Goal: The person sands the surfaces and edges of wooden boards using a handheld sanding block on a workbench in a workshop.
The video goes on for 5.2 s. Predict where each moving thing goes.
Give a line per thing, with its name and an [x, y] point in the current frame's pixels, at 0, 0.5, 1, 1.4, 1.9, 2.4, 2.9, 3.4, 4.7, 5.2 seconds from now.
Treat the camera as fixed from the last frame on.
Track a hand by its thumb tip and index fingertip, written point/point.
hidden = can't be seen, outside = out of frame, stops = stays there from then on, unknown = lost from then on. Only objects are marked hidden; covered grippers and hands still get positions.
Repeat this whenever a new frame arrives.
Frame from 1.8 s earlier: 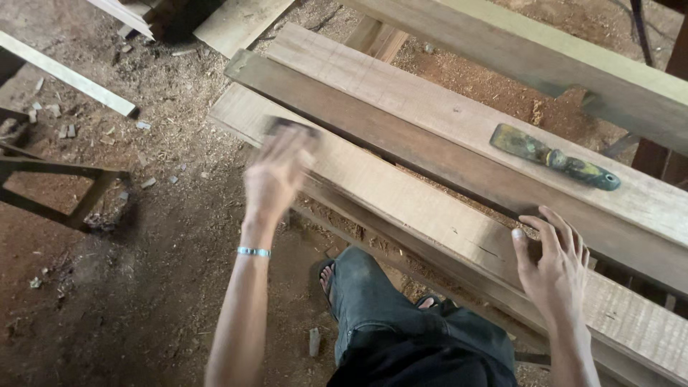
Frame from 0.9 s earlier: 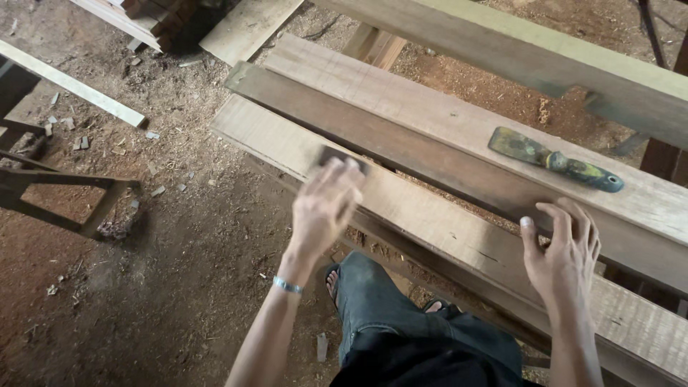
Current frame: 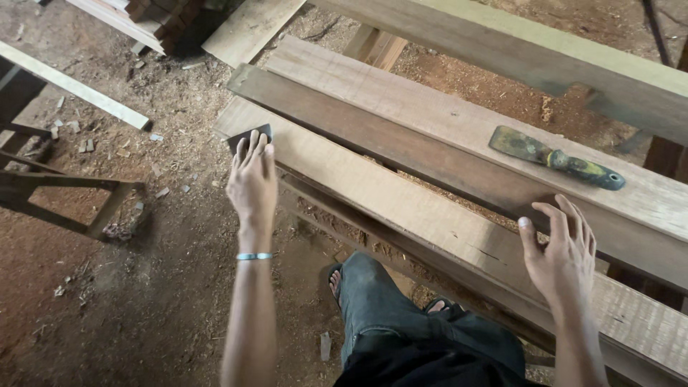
dark sanding block: [249, 141] [312, 142] [407, 180] [322, 107] [230, 90] [233, 82] [272, 109] [317, 154] [269, 96] [255, 102]
left hand: [281, 151]/[277, 133] [323, 168]/[330, 154] [407, 205]/[420, 184] [347, 122]/[343, 118] [257, 101]/[255, 92] [251, 105]/[249, 86] [283, 132]/[288, 118] [324, 177]/[331, 154] [295, 111]/[295, 101] [265, 121]/[285, 104]
right hand: [523, 222]/[540, 203] [448, 220]/[463, 191] [458, 214]/[471, 183] [466, 212]/[480, 185] [480, 208]/[488, 181] [482, 202]/[489, 179] [485, 207]/[496, 184] [490, 203]/[498, 183] [500, 206]/[510, 196] [494, 216]/[506, 197]

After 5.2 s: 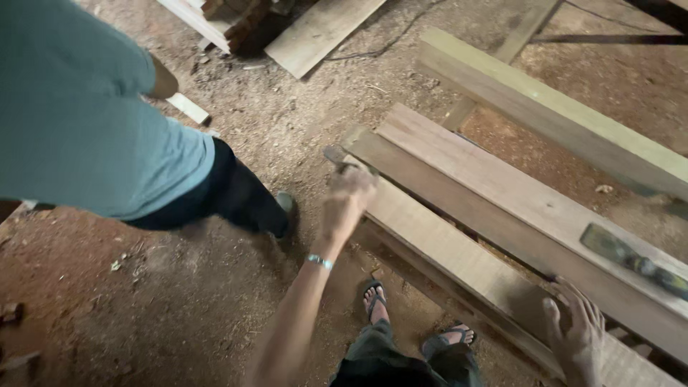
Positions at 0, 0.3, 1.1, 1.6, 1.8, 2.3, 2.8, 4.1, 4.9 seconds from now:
dark sanding block: [356, 173] [407, 217] [339, 174] [342, 172] [365, 187] [384, 190] [366, 182] outside outside
left hand: [363, 191]/[381, 178] [410, 224]/[417, 220] [365, 172]/[362, 168] [367, 179]/[363, 170] [384, 201]/[382, 185] [396, 201]/[402, 200] [387, 190]/[389, 180] [565, 333]/[571, 312] [580, 327]/[571, 310]
right hand: [548, 301]/[560, 286] [542, 305]/[556, 289] [540, 307]/[551, 290] [541, 305]/[551, 290] [539, 304]/[551, 288] [537, 301]/[549, 285] [529, 302]/[540, 288] outside outside

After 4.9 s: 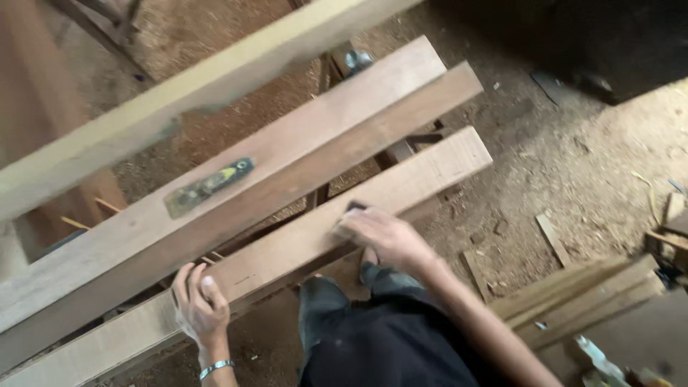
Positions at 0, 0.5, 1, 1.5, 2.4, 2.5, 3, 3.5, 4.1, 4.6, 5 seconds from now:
dark sanding block: [354, 218] [374, 222] [387, 203] [424, 175] [368, 226] [432, 190] [443, 189] [429, 192] [460, 172] [463, 166] [444, 174]
left hand: [206, 277]/[204, 266] [204, 277]/[206, 267] [197, 273]/[207, 267] [195, 276]/[209, 271] [193, 274]/[203, 268] [193, 274]/[203, 269] [195, 272]/[205, 268] [192, 274]/[201, 270] [192, 271]/[202, 267] stops
right hand: [365, 230]/[350, 223] [383, 230]/[372, 215] [393, 218]/[386, 202] [420, 190]/[415, 171] [407, 238]/[371, 219] [457, 202]/[429, 183] [447, 204]/[443, 185] [435, 194]/[420, 178] [453, 185]/[447, 170] [463, 172]/[459, 159] [446, 187]/[437, 171]

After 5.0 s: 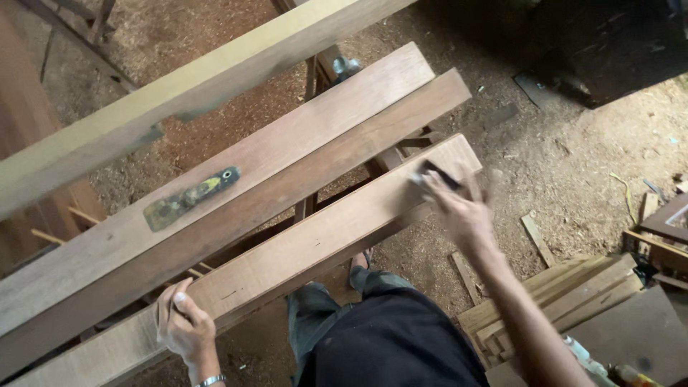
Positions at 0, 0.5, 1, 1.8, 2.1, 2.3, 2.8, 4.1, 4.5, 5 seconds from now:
dark sanding block: [433, 177] [424, 180] [421, 187] [463, 163] [401, 198] [455, 163] [452, 174] [414, 188] [426, 179] [350, 243]
left hand: [176, 291]/[191, 282] [172, 293]/[190, 287] [177, 291]/[193, 285] [176, 294]/[189, 288] [174, 292]/[187, 288] [173, 293]/[184, 287] [177, 297]/[183, 290] [180, 297]/[186, 289] [179, 299]/[184, 291] [167, 323]/[188, 323]
right hand: [435, 190]/[425, 174] [423, 195]/[419, 177] [421, 200]/[421, 181] [444, 174]/[445, 155] [399, 216]/[393, 197] [449, 179]/[442, 162] [447, 185]/[439, 170] [422, 205]/[418, 188] [416, 203]/[419, 179] [353, 254]/[347, 240]

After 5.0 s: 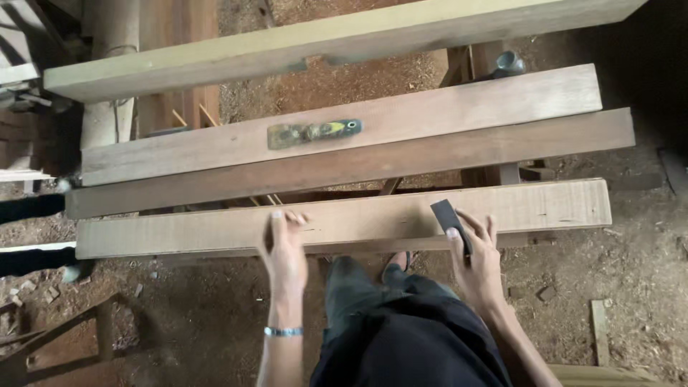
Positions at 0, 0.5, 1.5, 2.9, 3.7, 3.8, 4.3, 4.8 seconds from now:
dark sanding block: [450, 225] [456, 227] [444, 241] [468, 215] [570, 206] [537, 205] [547, 204] [420, 202]
pale wooden board with small dark marks: [317, 223] [317, 223] [317, 223] [317, 223] [305, 220] stops
left hand: [278, 215]/[291, 224] [338, 215]/[348, 241] [382, 214]/[401, 226] [471, 228]/[485, 205] [560, 221]/[585, 199] [531, 223]/[553, 201] [537, 222]/[550, 196] [444, 213]/[428, 191]
right hand: [450, 235]/[448, 221] [459, 232]/[458, 224] [448, 248]/[445, 242] [607, 217]/[623, 202] [600, 178]/[584, 170] stops

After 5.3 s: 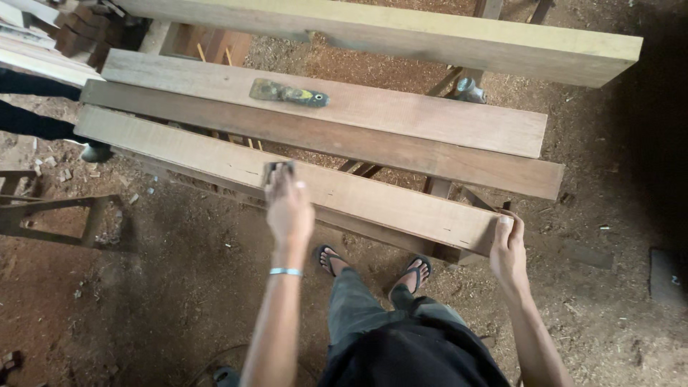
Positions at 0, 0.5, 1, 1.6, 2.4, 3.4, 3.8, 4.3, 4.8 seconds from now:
dark sanding block: [279, 175] [386, 194] [401, 197] [413, 193] [462, 220] [383, 194] [299, 194] [250, 183] [222, 175]
pale wooden board with small dark marks: [257, 169] [258, 170] [259, 175] [264, 176] [244, 168] [264, 169] [273, 173] stops
left hand: [311, 186]/[299, 162] [401, 217]/[391, 193] [439, 230]/[436, 195] [428, 222]/[428, 187] [468, 239]/[476, 215] [401, 219]/[394, 191] [321, 201]/[317, 179] [265, 200]/[271, 180] [226, 196]/[233, 180]
right hand: [508, 217]/[510, 211] [508, 220]/[509, 213] [508, 220]/[508, 212] [509, 223]/[511, 215] [515, 222]/[510, 210] [510, 223]/[510, 212] [474, 219]/[502, 198] [368, 188]/[376, 166] [366, 188]/[384, 168]

